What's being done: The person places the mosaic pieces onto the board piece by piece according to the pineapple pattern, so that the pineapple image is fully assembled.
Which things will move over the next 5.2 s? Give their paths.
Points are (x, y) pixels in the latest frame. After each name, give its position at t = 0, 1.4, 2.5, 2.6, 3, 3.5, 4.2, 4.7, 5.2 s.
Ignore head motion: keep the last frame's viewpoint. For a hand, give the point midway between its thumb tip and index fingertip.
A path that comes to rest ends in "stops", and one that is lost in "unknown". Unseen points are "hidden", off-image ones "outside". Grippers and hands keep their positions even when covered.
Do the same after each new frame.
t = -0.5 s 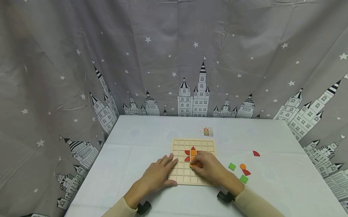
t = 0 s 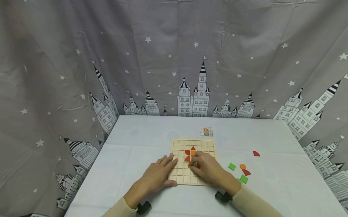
orange round mosaic piece: (243, 166) (243, 166) (243, 166) (243, 166) (243, 166) (243, 166) (243, 165) (243, 164) (239, 160)
right hand: (183, 167) (179, 167) (208, 161) (212, 161) (225, 162) (233, 167) (234, 166) (234, 164) (230, 161)

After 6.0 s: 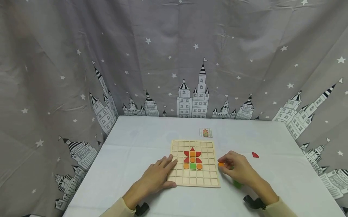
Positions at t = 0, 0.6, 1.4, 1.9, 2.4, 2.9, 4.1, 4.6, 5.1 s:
orange round mosaic piece: (221, 165) (209, 169) (199, 174) (197, 175) (195, 174) stops
right hand: (213, 165) (200, 169) (191, 175) (189, 176) (187, 175) (185, 174) (192, 171) (211, 165) (221, 166)

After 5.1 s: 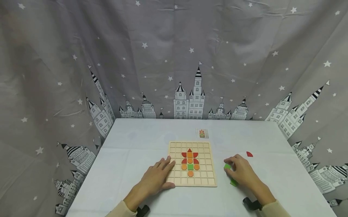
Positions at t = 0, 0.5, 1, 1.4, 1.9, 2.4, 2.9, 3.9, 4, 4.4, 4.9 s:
green square mosaic piece: (227, 167) (225, 164) (214, 166) (206, 171) (200, 175) (198, 174) stops
right hand: (217, 165) (215, 164) (206, 167) (198, 172) (192, 176) (190, 175) (189, 174) (203, 173) (207, 173) (221, 176) (226, 181)

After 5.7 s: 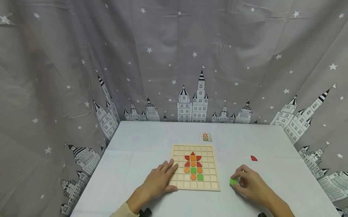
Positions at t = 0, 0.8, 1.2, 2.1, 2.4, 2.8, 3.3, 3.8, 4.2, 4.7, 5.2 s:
green square mosaic piece: (233, 182) (212, 176) (205, 176) (189, 177) stops
right hand: (225, 183) (204, 176) (196, 177) (182, 178) (180, 178) (179, 178) (185, 175) (204, 172) (219, 174) (230, 179) (233, 181)

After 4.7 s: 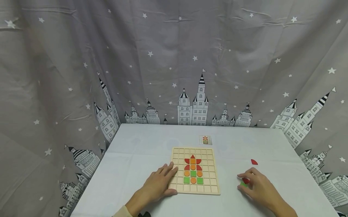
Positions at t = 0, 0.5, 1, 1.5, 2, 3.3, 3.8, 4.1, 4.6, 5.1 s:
green square mosaic piece: (244, 184) (243, 185) (243, 184) (243, 184) (240, 183) (207, 183) (198, 188) (196, 188) stops
right hand: (231, 183) (234, 185) (233, 185) (233, 185) (231, 183) (198, 183) (190, 189) (188, 190) stops

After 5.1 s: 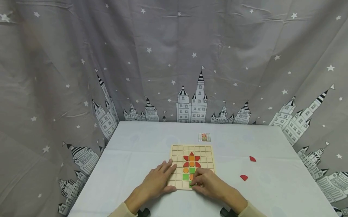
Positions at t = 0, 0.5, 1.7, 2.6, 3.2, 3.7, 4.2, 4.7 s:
red quarter-circle mosaic piece: (244, 177) (244, 177) (244, 177) (244, 177) (239, 174) (230, 173) (217, 175) (205, 181)
right hand: (185, 187) (188, 182) (230, 176) (234, 177) (230, 175) (222, 174) (209, 177) (197, 184)

